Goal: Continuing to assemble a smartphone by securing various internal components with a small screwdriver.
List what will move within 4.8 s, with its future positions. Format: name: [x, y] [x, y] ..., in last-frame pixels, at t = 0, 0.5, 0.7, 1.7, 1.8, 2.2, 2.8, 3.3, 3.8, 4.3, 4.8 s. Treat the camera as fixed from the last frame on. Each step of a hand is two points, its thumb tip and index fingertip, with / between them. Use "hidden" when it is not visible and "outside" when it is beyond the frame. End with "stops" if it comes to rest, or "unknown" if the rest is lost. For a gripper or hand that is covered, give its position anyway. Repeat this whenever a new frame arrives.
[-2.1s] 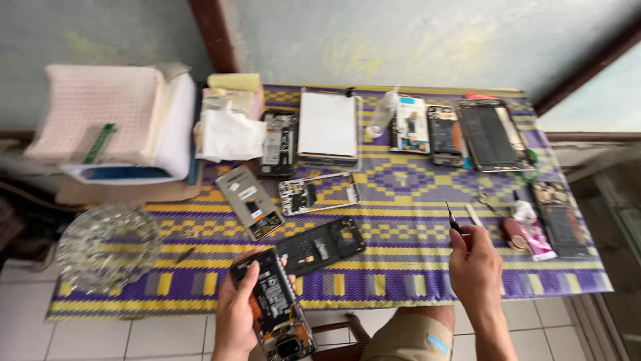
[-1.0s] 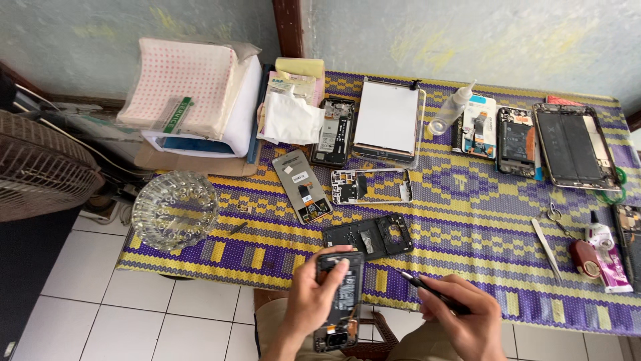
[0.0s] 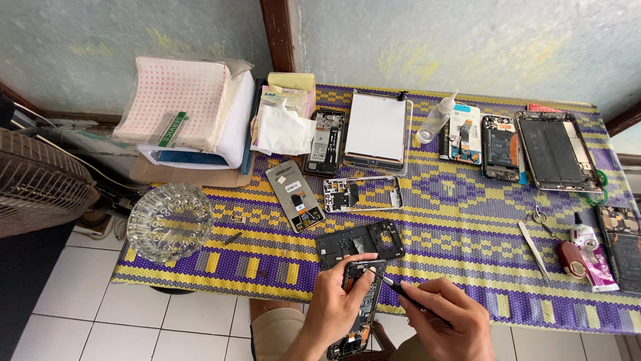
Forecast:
small black screwdriver: [411, 299] [412, 299] [412, 299] [414, 301] [413, 295] [421, 293] [404, 294] [399, 294] [402, 293] [404, 286] [407, 284]
left hand: [372, 273]/[378, 256] [373, 274]/[378, 257] [373, 275]/[378, 259] [369, 269]/[381, 264] [364, 265]/[377, 259] [360, 266]/[372, 257] [364, 270]/[369, 253] [365, 273]/[371, 254] [369, 274]/[374, 255] [372, 269]/[376, 253] [365, 266]/[379, 252]

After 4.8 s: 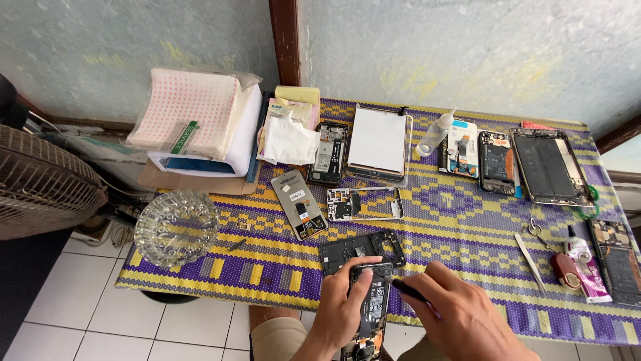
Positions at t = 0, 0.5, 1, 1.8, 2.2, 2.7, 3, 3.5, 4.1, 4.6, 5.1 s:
opened black smartphone with exposed battery: [370, 313] [372, 313] [396, 326] [399, 329] [398, 330] [400, 331] [398, 331] [397, 331] [354, 327] [349, 317] [383, 310]
small black screwdriver: [409, 290] [395, 266] [404, 278] hidden hidden hidden hidden [412, 286] [393, 276] [401, 279] [427, 313]
left hand: [370, 271]/[382, 259] [366, 265]/[380, 257] [376, 269]/[403, 267] [404, 290]/[408, 280] [402, 291]/[408, 281] [403, 292]/[408, 281] [401, 291]/[405, 278] [401, 293]/[406, 280] [338, 287]/[357, 281] [350, 283]/[351, 269] [399, 285]/[391, 250]
right hand: [404, 296]/[404, 286] [415, 279]/[401, 276] [425, 284]/[424, 296] [419, 281]/[419, 284] [418, 293]/[423, 289] [431, 286]/[423, 289] [423, 298]/[422, 290] [407, 285]/[429, 295] [387, 276]/[387, 259] [397, 284]/[395, 266] [409, 308]/[409, 295]

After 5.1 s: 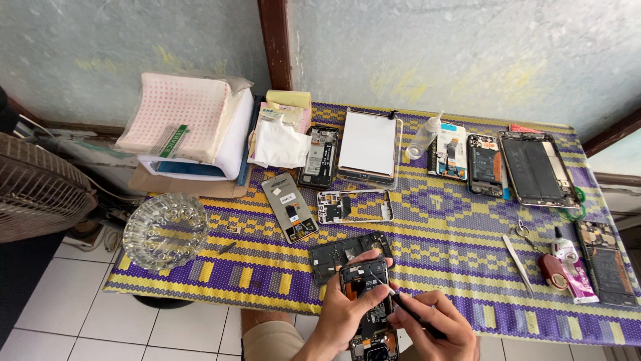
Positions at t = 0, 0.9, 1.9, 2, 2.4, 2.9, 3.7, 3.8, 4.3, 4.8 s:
opened black smartphone with exposed battery: [370, 311] [384, 306] [383, 305] [384, 304] [386, 312] stops
small black screwdriver: [413, 314] [439, 308] [446, 297] [444, 292] [427, 277] [415, 273] hidden hidden hidden hidden
left hand: [385, 286]/[379, 251] [397, 291]/[396, 251] [406, 292]/[400, 247] [406, 291]/[398, 246] [405, 297]/[397, 252] [402, 299]/[398, 257] stops
right hand: [396, 309]/[395, 296] [425, 307]/[428, 293] [435, 300]/[429, 282] [437, 293]/[430, 280] [425, 273]/[460, 304] [421, 280]/[436, 287] [416, 282]/[420, 285] [430, 280]/[405, 266] [437, 285]/[403, 264] [428, 276]/[416, 280]

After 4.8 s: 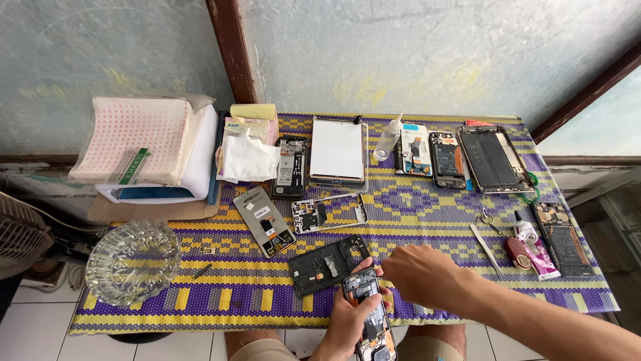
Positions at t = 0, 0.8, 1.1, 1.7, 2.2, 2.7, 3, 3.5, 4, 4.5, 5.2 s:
opened black smartphone with exposed battery: [370, 316] [371, 316] [371, 317] [368, 317] [369, 316] [369, 316] [370, 318] [369, 319] [319, 336] [312, 331] [341, 315]
small black screwdriver: hidden hidden hidden [389, 276] [384, 273] [389, 275] [387, 275] [389, 276] [359, 276] [346, 266] [378, 307]
left hand: [379, 295]/[371, 262] [380, 295]/[372, 263] [380, 297]/[372, 263] [377, 294]/[367, 261] [377, 293]/[364, 260] [376, 293]/[364, 260] [379, 295]/[367, 262] [377, 293]/[366, 261] [285, 304]/[307, 282] [279, 300]/[301, 280] [339, 286]/[340, 265]
right hand: [403, 273]/[393, 278] [411, 279]/[387, 271] [404, 272]/[407, 287] [409, 273]/[376, 281] [380, 279]/[386, 276] [391, 300]/[387, 269] [404, 276]/[409, 288] [383, 282]/[405, 294] [352, 284]/[350, 271] [335, 268]/[334, 256] [358, 310]/[356, 298]

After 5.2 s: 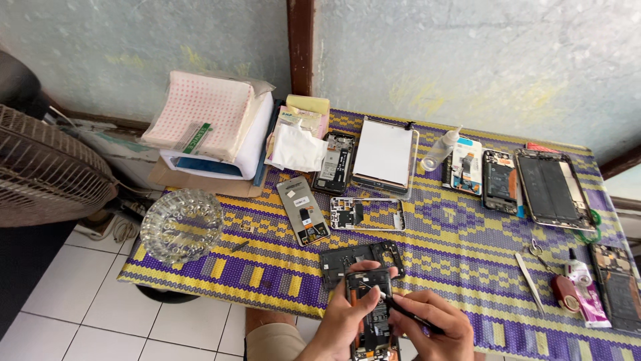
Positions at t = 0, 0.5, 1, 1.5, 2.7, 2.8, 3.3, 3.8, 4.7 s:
opened black smartphone with exposed battery: [372, 316] [397, 319] [404, 318] [410, 319] [436, 315] [437, 315] [437, 313] [434, 313] [421, 308]
small black screwdriver: [413, 316] [434, 316] [443, 316] [447, 316] [475, 313] [476, 313] [481, 314] [491, 302] [468, 288]
left hand: [375, 287]/[376, 267] [397, 280]/[404, 274] [407, 278]/[414, 273] [412, 276]/[418, 272] [442, 272]/[450, 268] [443, 272]/[451, 267] [444, 269]/[452, 265] [466, 290]/[460, 270] [446, 269]/[457, 267]
right hand: [391, 315]/[391, 302] [414, 313]/[414, 302] [421, 314]/[421, 302] [425, 315]/[426, 301] [453, 310]/[457, 296] [453, 310]/[457, 294] [458, 312]/[461, 295] [478, 308]/[473, 287] [471, 304]/[470, 288]

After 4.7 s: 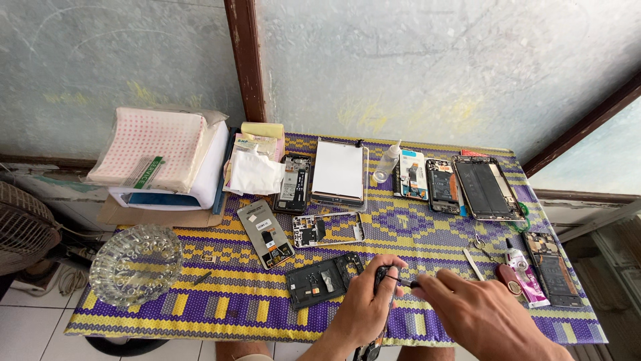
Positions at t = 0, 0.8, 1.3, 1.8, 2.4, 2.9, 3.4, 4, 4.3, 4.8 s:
opened black smartphone with exposed battery: [379, 311] [369, 311] [363, 313] [360, 327] [362, 328] [356, 329] [352, 340] [298, 344] stops
small black screwdriver: [417, 285] [403, 275] [390, 274] [395, 291] [390, 290] [386, 293] [388, 301] [344, 286] [349, 285] [359, 266]
left hand: [396, 271]/[406, 268] [385, 266]/[392, 264] [378, 272]/[387, 265] [376, 281]/[384, 274] [368, 283]/[378, 275] [366, 284]/[375, 273] [356, 297]/[364, 289] [298, 313]/[298, 295] [293, 309]/[292, 290] [296, 310]/[295, 290]
right hand: [420, 299]/[418, 285] [399, 285]/[415, 294] [408, 284]/[395, 272] [393, 282]/[421, 305] [402, 296]/[387, 289] [385, 305]/[387, 297] [368, 302]/[373, 312] [339, 279]/[320, 256] [353, 283]/[333, 263] [358, 276]/[351, 253]

